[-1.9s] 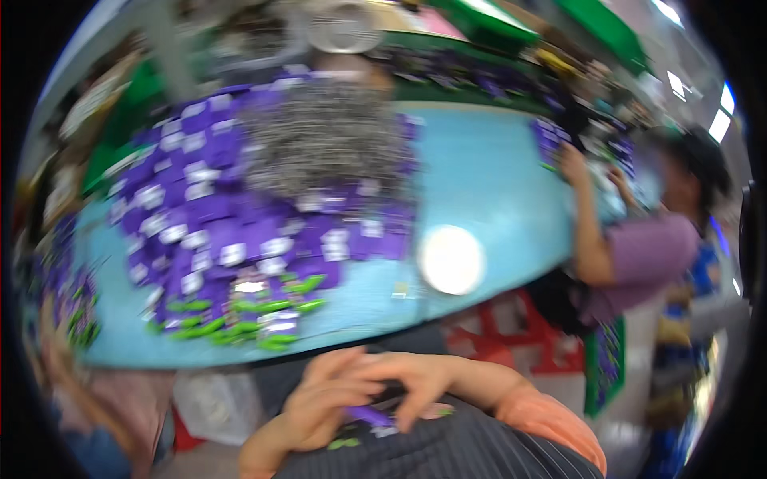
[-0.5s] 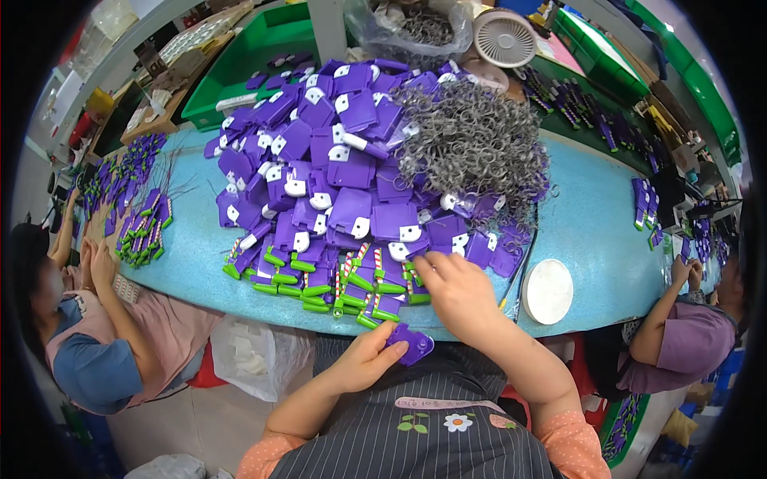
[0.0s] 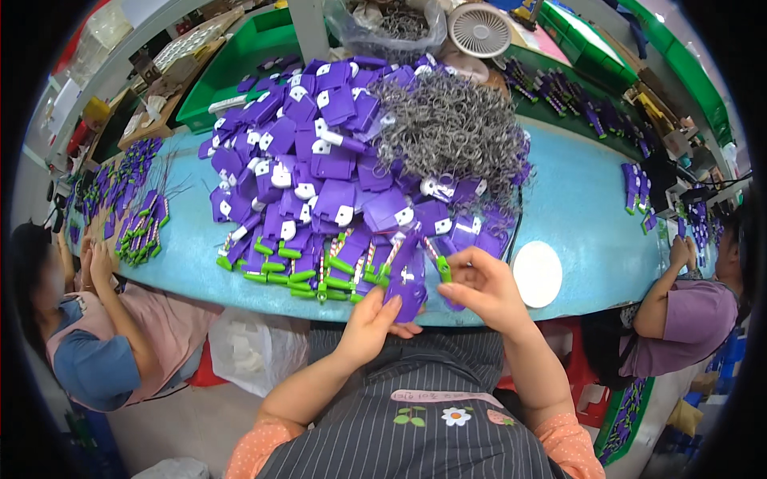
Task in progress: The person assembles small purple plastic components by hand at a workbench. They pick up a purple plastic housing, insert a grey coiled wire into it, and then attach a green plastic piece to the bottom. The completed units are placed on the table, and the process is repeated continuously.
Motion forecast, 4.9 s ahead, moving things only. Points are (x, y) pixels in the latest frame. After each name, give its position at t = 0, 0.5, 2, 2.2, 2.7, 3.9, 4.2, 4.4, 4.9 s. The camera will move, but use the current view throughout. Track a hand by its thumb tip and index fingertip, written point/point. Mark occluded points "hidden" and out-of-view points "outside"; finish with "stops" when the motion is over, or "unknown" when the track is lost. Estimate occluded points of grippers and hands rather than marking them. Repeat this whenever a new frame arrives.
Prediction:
purple housing half: (405, 299) hidden (361, 330) (358, 338) (360, 314) (415, 311) (419, 319) stops
purple slider with green end: (434, 257) (393, 240) (360, 359) (348, 361) (361, 349) (422, 345) (424, 353) stops
tangled bunch of grey springs: (451, 129) (451, 129) (442, 124) (436, 86) (428, 109) stops
left hand: (398, 297)/(409, 294) (417, 309)/(427, 296) (352, 330)/(373, 321) (349, 341)/(370, 331) (356, 316)/(370, 305) (414, 325)/(423, 303) (419, 334)/(428, 316) stops
right hand: (444, 289)/(446, 269) (421, 268)/(419, 244) (443, 158)/(410, 116) (447, 98)/(430, 54) (447, 153)/(443, 94) (446, 307)/(449, 289) (449, 309)/(457, 309) (450, 312)/(459, 313) (448, 312)/(457, 318)

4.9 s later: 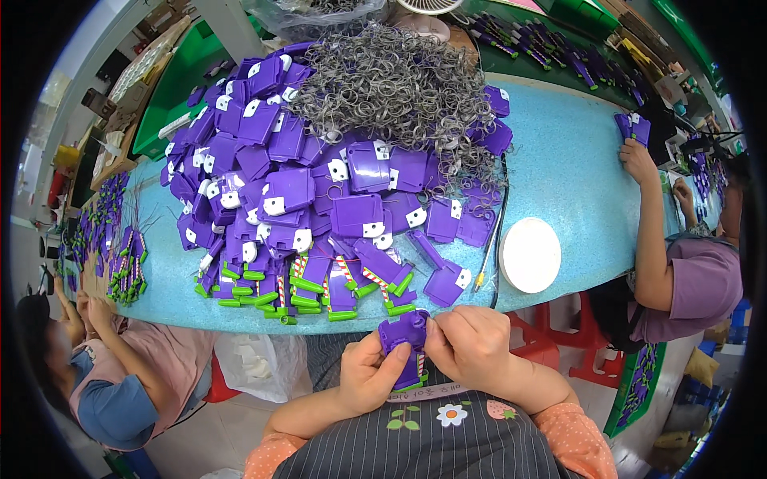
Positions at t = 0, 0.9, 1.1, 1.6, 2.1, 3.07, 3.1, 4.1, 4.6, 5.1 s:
purple housing half: (403, 333) (402, 335) (401, 333) (404, 335) (433, 363) (384, 322) (384, 323) (381, 305) (432, 327) (445, 323)
purple slider with green end: (409, 371) (408, 372) (408, 370) (407, 369) (415, 393) (401, 360) (401, 360) (395, 342) (429, 368) (440, 366)
grey coiled wire spring: hidden hidden hidden hidden hidden hidden hidden (535, 270) (542, 281) (514, 323)
left hand: (404, 347)/(414, 327) (403, 350)/(413, 330) (403, 349)/(413, 329) (406, 350)/(414, 331) (423, 375)/(437, 352) (392, 343)/(393, 315) (393, 343)/(393, 315) (385, 313)/(388, 290) (429, 344)/(438, 315) (441, 344)/(455, 317)
right hand: (433, 323)/(444, 329) (432, 324)/(441, 323) (430, 322)/(440, 323) (431, 322)/(440, 320) (453, 242)/(466, 241) (402, 327)/(392, 311) (400, 331)/(390, 315) (547, 278)/(549, 278) (554, 292)/(556, 291) (526, 327)/(527, 322)

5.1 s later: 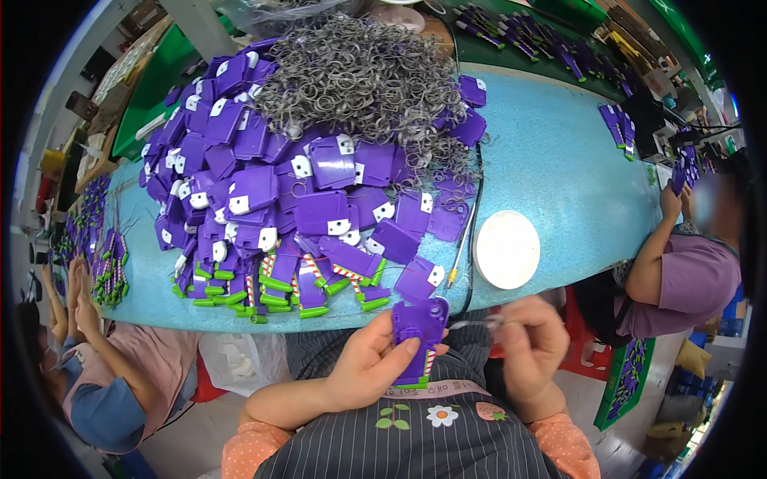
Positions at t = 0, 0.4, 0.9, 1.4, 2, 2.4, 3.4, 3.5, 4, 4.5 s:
purple housing half: (419, 322) (419, 333) (424, 373) (394, 348) (403, 348) (408, 357) (396, 332) (391, 330) (445, 344) (582, 201)
purple cover with white corner: (419, 279) (419, 279) (419, 279) (439, 348) (407, 344) (411, 354) (399, 330) (393, 328) (448, 340) (583, 201)
purple slider with green end: (415, 366) (412, 371) (405, 400) (394, 392) (399, 390) (403, 391) (421, 353) (418, 349) (518, 284) (579, 232)
grey coiled wire spring: (491, 323) (438, 329) (440, 373) (405, 335) hidden hidden hidden hidden hidden hidden
left hand: (415, 344)/(431, 316) (410, 354)/(428, 323) (410, 388)/(430, 367) (395, 376)/(401, 338) (405, 365)/(413, 344) (404, 370)/(413, 352) (390, 341)/(397, 319) (383, 335)/(391, 313) (426, 352)/(430, 319) (442, 310)/(444, 266)
right hand: (504, 328)/(505, 322) (451, 334)/(451, 330) (447, 347)/(448, 345) (442, 350)/(445, 332) (416, 348)/(411, 322) (424, 356)/(428, 337) (422, 365)/(423, 357) (421, 359)/(422, 350) (458, 348)/(463, 329) (594, 241)/(595, 224)

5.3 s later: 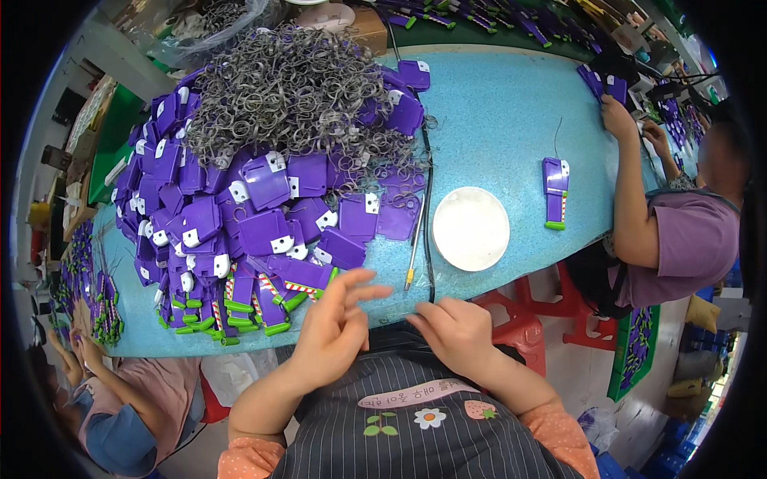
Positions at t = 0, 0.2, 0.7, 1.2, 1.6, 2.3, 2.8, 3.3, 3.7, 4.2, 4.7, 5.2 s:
purple housing half: (340, 250) (340, 250) (343, 301) (354, 341) (350, 348) (312, 312) (360, 349) (310, 329) (326, 337) (348, 356) (323, 335) (320, 324)
purple cover with white corner: (339, 248) (339, 248) (346, 298) (363, 339) (352, 292) (369, 287) stops
purple slider with green end: (302, 275) (302, 275) (302, 275) (302, 275) (302, 275) (321, 353) (342, 391) (325, 372) (333, 373) (336, 371) (339, 369) (342, 367)
left hand: (362, 314)/(370, 274) (341, 335)/(339, 303) (343, 359)/(310, 288) (349, 359)/(355, 316) (343, 351)/(350, 339) (311, 324)/(324, 300) (355, 354)/(373, 341) (309, 342)/(321, 316) (332, 353)/(332, 331) (353, 364)/(348, 341) (326, 348)/(315, 326) (326, 348)/(324, 314)
right hand: (419, 318)/(425, 313) (410, 279)/(423, 280) (355, 314)/(365, 298) (359, 364)/(342, 305) (334, 303)/(318, 252) (351, 375)/(338, 340) (341, 286)/(336, 271) (340, 333)/(332, 317) (343, 330)/(340, 319) (340, 327)/(345, 319) (335, 339)/(323, 312) (337, 335)/(326, 312)

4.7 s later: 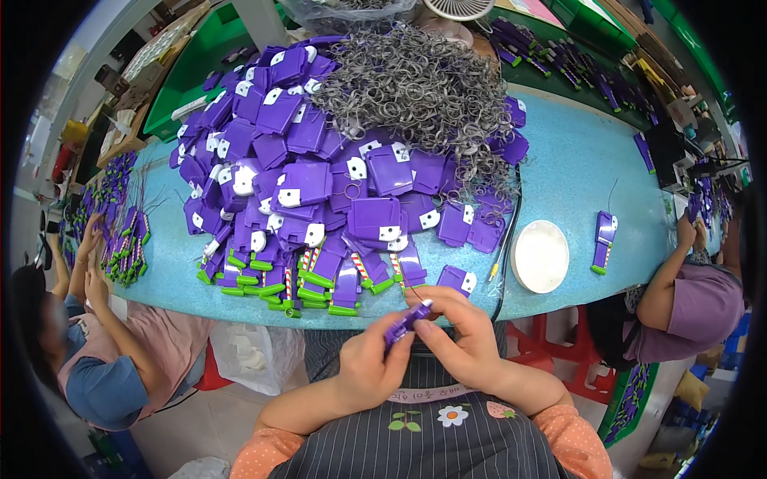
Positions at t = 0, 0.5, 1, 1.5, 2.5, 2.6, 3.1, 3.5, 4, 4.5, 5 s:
purple housing half: (407, 323) (408, 312) (403, 325) (414, 339) (466, 358) (465, 361) (447, 350) (417, 355) (425, 349) (427, 346) (444, 350)
purple cover with white corner: (455, 281) (455, 281) (455, 281) (455, 281) (455, 281) (455, 281) (455, 281) (455, 281) (458, 349) (433, 347) (445, 350)
purple slider with green end: (418, 357) (424, 355) (410, 364) (419, 378) hidden hidden (427, 388) (418, 390) (421, 394) (423, 390) (430, 390)
grey coiled wire spring: hidden hidden hidden (570, 264) (475, 358) (473, 361) (459, 351) (429, 358) (438, 338) hidden hidden
left hand: (403, 336)/(399, 313) (409, 335)/(412, 304) (401, 341)/(410, 317) (408, 353)/(414, 325) (441, 372)/(454, 350) (441, 376)/(454, 355) (431, 372)/(446, 351) (411, 375)/(423, 354) (423, 379)/(433, 340) (436, 374)/(443, 346) (432, 368)/(434, 355)
right hand: (419, 329)/(415, 301) (419, 326)/(410, 303) (488, 210)/(488, 207) (577, 274)/(579, 273) (485, 356)/(494, 343) (484, 359)/(492, 346) (470, 353)/(473, 337) (447, 329)/(456, 308) (466, 346)/(462, 324) (445, 349)/(438, 322) (455, 355)/(453, 339)

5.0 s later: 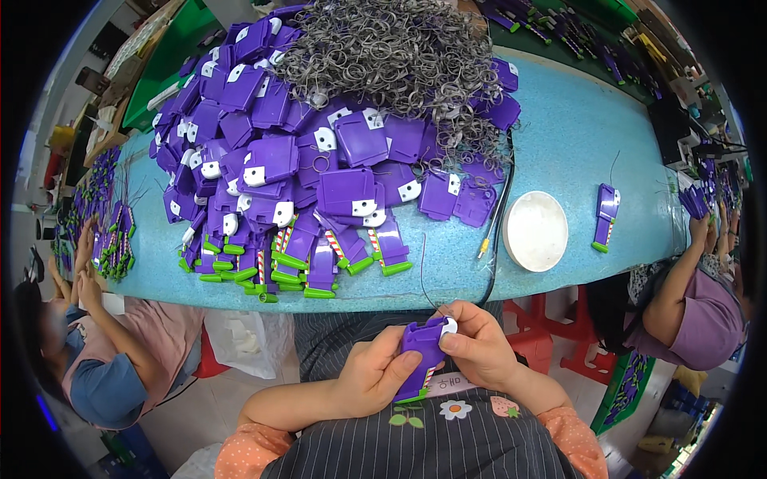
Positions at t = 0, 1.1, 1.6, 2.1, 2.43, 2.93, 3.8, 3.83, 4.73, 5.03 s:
purple housing half: (425, 339) (416, 340) (402, 311) (452, 337) (580, 279) (588, 193) (597, 189) stops
purple cover with white corner: (429, 338) (420, 333) (404, 309) (453, 332) (583, 277) (590, 191) (599, 188) stops
purple slider with green end: (412, 382) hidden (427, 333) (504, 321) (551, 310) (593, 227) (603, 223) stops
purple housing half: (348, 194) (348, 194) (348, 194) (348, 194) (348, 194) (361, 204) (406, 320) (404, 319) (353, 282) (356, 276)
purple cover with white corner: (349, 192) (349, 192) (349, 192) (349, 192) (349, 192) (364, 201) (414, 317) (413, 317) (423, 280) (427, 265)
purple slider with green end: (389, 245) (389, 245) (389, 245) (389, 245) (389, 245) (389, 245) (389, 245) (389, 245) (386, 257) (411, 315)
left hand: (416, 356)/(421, 340) (421, 350)/(425, 329) (399, 318)/(399, 299) (436, 339)/(439, 322) (353, 246)/(345, 193) (331, 230)/(331, 209) (408, 344)/(410, 290) (406, 350)/(407, 289) (344, 288)/(344, 269) (342, 282)/(365, 257)
right hand: (442, 342)/(441, 323) (432, 348)/(441, 325) (427, 340)/(428, 330) (437, 334)/(432, 315) (571, 291)/(578, 273) (595, 200)/(604, 198) (419, 339)/(418, 284) (418, 338)/(417, 285) (396, 294)/(395, 263) (447, 338)/(436, 313)

